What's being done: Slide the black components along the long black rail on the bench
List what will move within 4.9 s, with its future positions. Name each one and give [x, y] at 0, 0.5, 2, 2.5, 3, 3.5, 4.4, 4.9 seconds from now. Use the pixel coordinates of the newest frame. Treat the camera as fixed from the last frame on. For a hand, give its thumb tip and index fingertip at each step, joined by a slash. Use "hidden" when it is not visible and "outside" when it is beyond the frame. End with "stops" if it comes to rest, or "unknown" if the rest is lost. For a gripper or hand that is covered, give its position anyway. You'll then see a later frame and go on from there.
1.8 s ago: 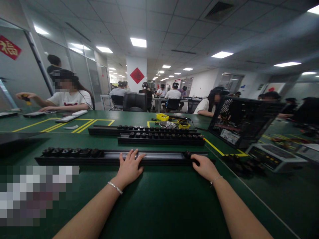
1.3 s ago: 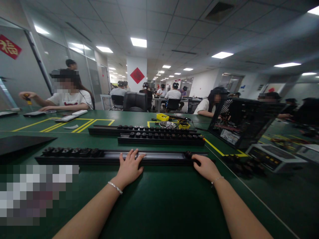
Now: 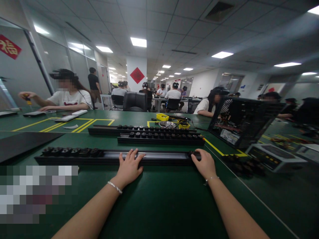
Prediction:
small black plastic component: [197, 155] [197, 154] [205, 154] [208, 155] [211, 155] [212, 155] [215, 156] [218, 157]
right hand: [193, 155]/[194, 153] [193, 155]/[196, 149] [202, 155]/[205, 151] [204, 155]/[207, 152] [206, 155]/[210, 152] [207, 155]/[211, 152] [209, 155]/[213, 154] [213, 156]/[217, 155]

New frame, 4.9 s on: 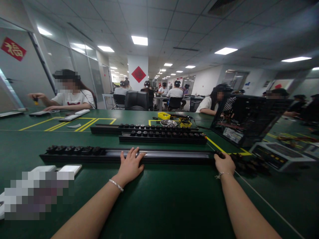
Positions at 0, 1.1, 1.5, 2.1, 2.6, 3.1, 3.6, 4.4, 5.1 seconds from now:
left hand: [142, 165]/[145, 154] [112, 150]/[104, 142] [107, 151]/[100, 145] [107, 151]/[101, 145] [107, 152]/[102, 145] [107, 152]/[104, 145] stops
right hand: [215, 155]/[220, 154] [184, 155]/[183, 149] [182, 155]/[179, 152] [177, 159]/[179, 159] stops

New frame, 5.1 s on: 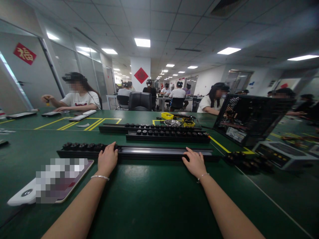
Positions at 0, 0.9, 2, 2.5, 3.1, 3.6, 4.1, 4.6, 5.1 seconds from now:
left hand: [116, 149]/[114, 143] [117, 149]/[117, 143] [116, 150]/[118, 143] [117, 150]/[119, 143] [117, 150]/[119, 143] [118, 150]/[120, 143] [122, 151]/[115, 146] stops

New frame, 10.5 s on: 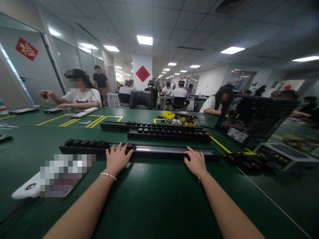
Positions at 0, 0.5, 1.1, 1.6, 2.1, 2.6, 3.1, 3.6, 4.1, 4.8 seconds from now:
small black plastic component: [130, 146] [131, 146] [132, 146] [132, 147] [134, 146] [135, 147] [139, 148] [139, 148] [140, 147] [141, 148]
left hand: [132, 150]/[127, 144] [133, 151]/[128, 145] [134, 151]/[129, 145] [134, 151]/[129, 145] [136, 151]/[131, 145] [137, 152]/[133, 145] [140, 153]/[136, 145] [141, 153]/[136, 146] [141, 153]/[137, 145] [143, 154]/[138, 145]

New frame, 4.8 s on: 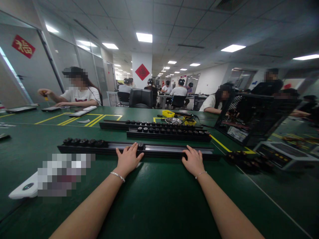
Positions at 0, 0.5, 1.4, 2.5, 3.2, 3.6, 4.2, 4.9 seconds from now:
small black plastic component: [141, 147] [142, 146] [143, 147] [145, 146] [147, 146] [147, 146] [149, 146] [151, 146]
right hand: [184, 157]/[182, 153] [183, 157]/[182, 153] [184, 157]/[182, 153] [163, 159]/[160, 150] [154, 158]/[149, 150] [154, 158]/[149, 150] [155, 158]/[150, 150] [158, 157]/[153, 150]

